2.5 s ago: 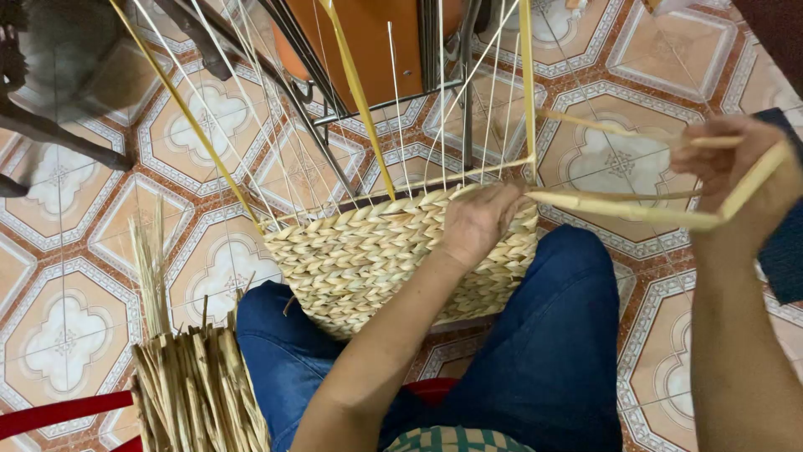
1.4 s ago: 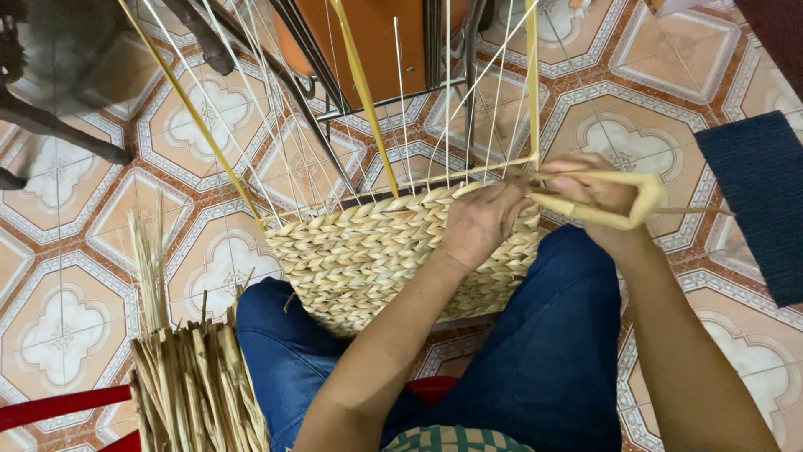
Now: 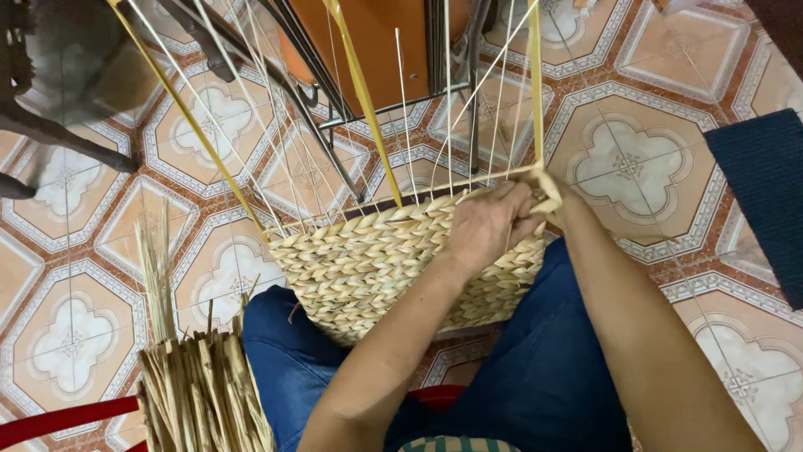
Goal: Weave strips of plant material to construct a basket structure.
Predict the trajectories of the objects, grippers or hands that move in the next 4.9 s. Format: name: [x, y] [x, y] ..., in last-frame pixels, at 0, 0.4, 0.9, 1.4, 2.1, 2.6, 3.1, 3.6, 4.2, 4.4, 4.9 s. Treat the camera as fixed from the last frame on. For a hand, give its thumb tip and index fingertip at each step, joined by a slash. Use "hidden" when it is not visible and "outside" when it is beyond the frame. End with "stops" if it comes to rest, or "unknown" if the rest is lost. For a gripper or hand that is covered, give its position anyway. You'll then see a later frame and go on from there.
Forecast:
long flat dried plant strip: [550, 196] [536, 192] [542, 205] [542, 203] [699, 184] [260, 130] [553, 311] [553, 310] [571, 311] [577, 308] [577, 306]
short flat dried plant strip: hidden hidden [540, 160] [591, 120] [610, 158] [625, 188] [463, 154] [451, 111] [480, 114] [481, 108] [503, 134]
left hand: [541, 218]/[518, 209] [539, 210]/[517, 198] [522, 194]/[508, 177] [512, 187]/[512, 179] [544, 201]/[542, 165] [526, 163]/[523, 172] [524, 228]/[553, 201] [520, 205]/[525, 172] [521, 188]/[517, 180] [528, 174]/[517, 178] [526, 184]/[518, 194]
right hand: [517, 177]/[511, 182] [584, 147]/[574, 157] [554, 150]/[548, 153] [552, 146]/[546, 155] [565, 180]/[570, 168] [556, 186]/[556, 174] [538, 170]/[535, 157] [547, 158]/[525, 162] [553, 143]/[514, 161] [547, 145]/[519, 196] [544, 184]/[528, 166]

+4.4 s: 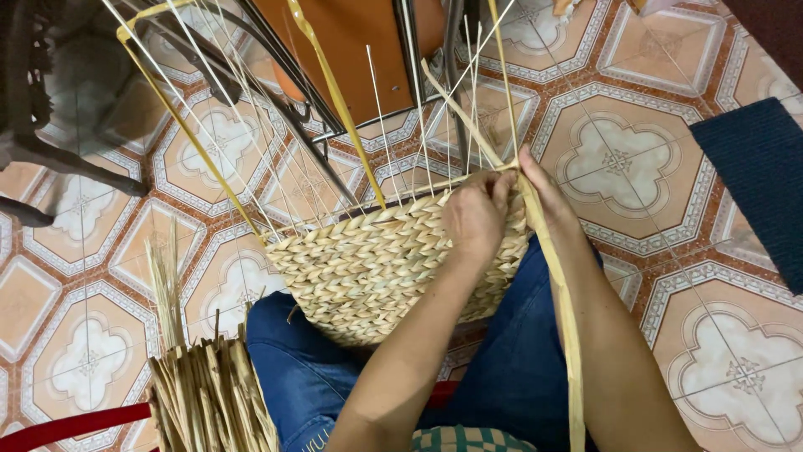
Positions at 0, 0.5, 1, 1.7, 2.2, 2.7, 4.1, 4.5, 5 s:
long flat dried plant strip: [565, 304] [566, 302] [602, 295] [672, 211] [669, 215] [504, 79] [341, 242] [348, 259] [360, 288]
short flat dried plant strip: [462, 116] [482, 138] [488, 139] [498, 190] [495, 220] [501, 257] [471, 182] [456, 145] [478, 188]
thin white binding reed: [469, 67] [469, 67] [469, 67] [469, 67] [469, 67] [469, 67] [469, 67] [440, 67] [439, 73]
left hand: [508, 175]/[499, 180] [506, 184]/[499, 194] [524, 189]/[516, 183] [493, 213]/[486, 198] [482, 245]/[485, 257] [506, 169]/[499, 157] [463, 184]/[455, 180] [473, 176]/[471, 165] [461, 205]/[465, 175]
right hand: [527, 147]/[504, 197] [528, 185]/[512, 169] [520, 175]/[515, 163] [525, 178]/[526, 162] [532, 166]/[530, 148] [519, 164]/[515, 153] [498, 178]/[490, 162] [492, 167]/[494, 159] [491, 173]/[481, 167]

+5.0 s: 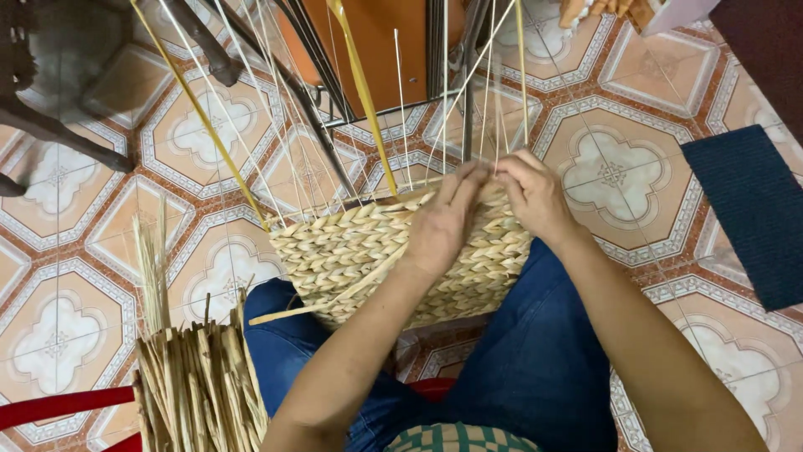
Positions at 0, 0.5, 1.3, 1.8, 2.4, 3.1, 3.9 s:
long flat dried plant strip: [364, 281] [367, 275] [360, 235] [441, 181] [356, 288] [330, 307] [346, 223]
short flat dried plant strip: [489, 188] [489, 188] [479, 176] [476, 180] [489, 185] [491, 197] [474, 185]
thin white binding reed: [474, 68] [477, 69] [482, 69] [481, 72] [477, 73] [494, 70] [477, 70]
left hand: [471, 204]/[479, 175] [458, 214]/[467, 186] [450, 190]/[451, 173] [455, 192]/[454, 191] [476, 185]/[465, 182] [467, 199]/[459, 191] [461, 190]/[456, 177]
right hand: [503, 175]/[494, 168] [503, 168]/[505, 160] [493, 175]/[495, 167] [508, 181]/[498, 168] [521, 162]/[525, 143] [508, 170]/[512, 165] [488, 191]/[483, 172]

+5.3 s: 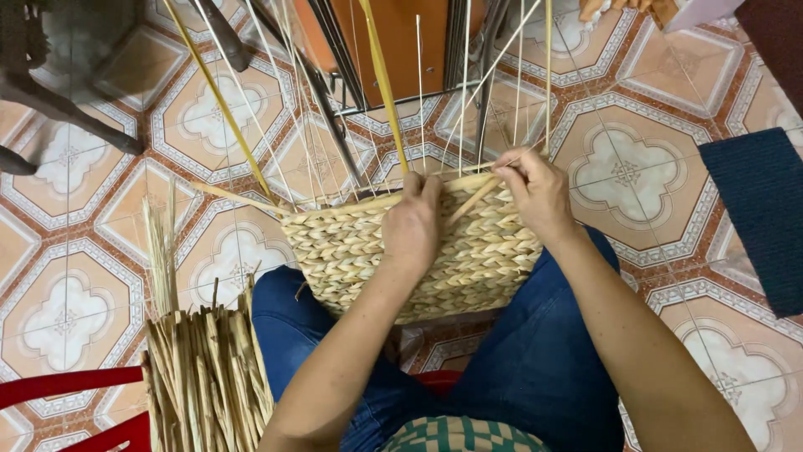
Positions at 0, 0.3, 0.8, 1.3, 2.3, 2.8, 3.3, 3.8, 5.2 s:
long flat dried plant strip: [333, 211] [351, 218] [343, 225] [362, 257] [368, 286] [343, 237] [324, 137] [322, 220] [328, 232]
short flat dried plant strip: [472, 201] [488, 184] [488, 161] [488, 141] [467, 196] [451, 201] [435, 207] [417, 212] [439, 155]
left hand: [437, 209]/[430, 194] [479, 220]/[476, 182] [472, 189]/[462, 175] [475, 178]/[475, 166] [469, 226]/[447, 191] [450, 198]/[447, 185] [453, 198]/[445, 177] [459, 207]/[462, 190] [432, 185]/[431, 173]
right hand: [501, 167]/[503, 161] [498, 165]/[502, 159] [477, 178]/[478, 169] [494, 170]/[497, 162] [482, 172]/[482, 169] [494, 173]/[487, 163] [470, 171]/[472, 164] [464, 169]/[462, 165] [454, 172]/[455, 167]

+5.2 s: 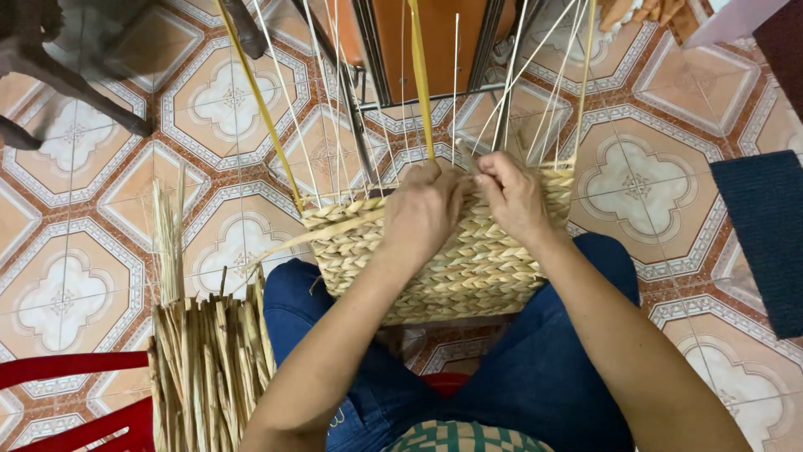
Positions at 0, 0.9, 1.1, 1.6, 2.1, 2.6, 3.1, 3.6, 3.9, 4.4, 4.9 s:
partly woven basket on frame: [437, 239] [439, 239] [439, 240] [442, 244] [441, 240] [444, 245] [448, 247] [453, 256] [455, 243] [455, 229] [448, 240]
long flat dried plant strip: [345, 225] [351, 268] [343, 275] [357, 273] [354, 233] [368, 236] [448, 221] [443, 241] [404, 259] stops
long tapered dried plant strip: hidden hidden hidden hidden hidden hidden hidden hidden hidden [220, 396] [57, 307]
thin white binding reed: [527, 63] [542, 70] [515, 72] [506, 77] [540, 74] [625, 81] [620, 136] [531, 132] [506, 147] stops
left hand: [460, 186]/[460, 174] [442, 195]/[420, 198] [436, 199]/[417, 202] [434, 224]/[426, 211] [428, 189]/[440, 165] [451, 200]/[447, 193] [431, 240]/[419, 223] [428, 221]/[422, 209] [268, 281]/[266, 278] [246, 355]/[236, 361] [65, 311]/[64, 306]
right hand: [480, 174]/[481, 169] [474, 181]/[477, 177] [470, 180]/[476, 176] [469, 179]/[473, 174] [469, 190]/[466, 185] [473, 185]/[470, 178] [476, 170]/[478, 167] [491, 181]/[495, 179] [529, 211]/[527, 212] [515, 217]/[513, 221] [513, 219]/[509, 215]

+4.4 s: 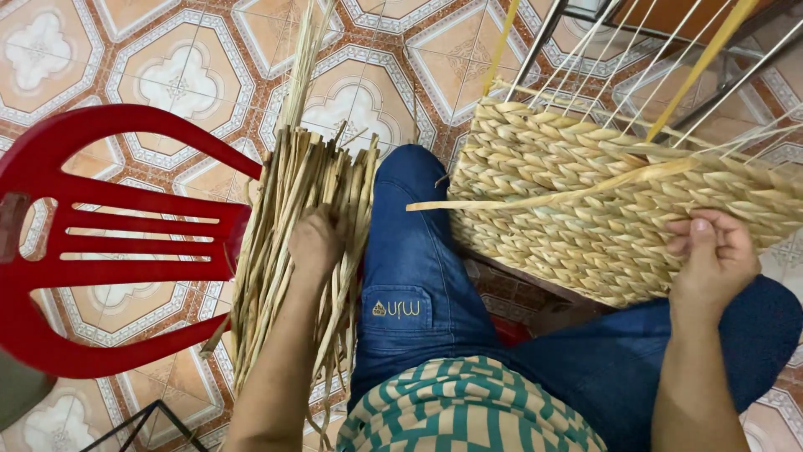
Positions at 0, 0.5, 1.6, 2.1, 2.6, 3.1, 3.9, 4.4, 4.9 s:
partly woven basket on frame: [615, 201] [607, 209] [628, 215] [626, 215] [632, 217] [627, 215] [623, 218] [634, 214] [633, 220]
long flat dried plant strip: [552, 200] [552, 200] [476, 222] [483, 226] [579, 65] [743, 150] [499, 126] [492, 138] [559, 261]
long tapered dried plant strip: [307, 239] [285, 64] [403, 117] [453, 170] [430, 183] [436, 196] [434, 223] outside outside
thin white binding reed: [753, 137] [753, 137] outside outside outside outside outside outside outside
left hand: [343, 215]/[332, 216] [290, 73]/[289, 67] [703, 181]/[699, 167] [662, 192]/[699, 158] [714, 155]/[696, 137] [702, 169]/[697, 162] [640, 180]/[656, 159] [698, 174]/[686, 147] [653, 171]/[652, 174]
right hand: [700, 221]/[694, 224] [704, 221]/[700, 215] [712, 206]/[723, 204] [729, 149]/[741, 142] [701, 153]/[709, 152] [706, 153]/[707, 147] [719, 155]/[723, 142] [662, 161]/[673, 151] [683, 156]/[700, 149]

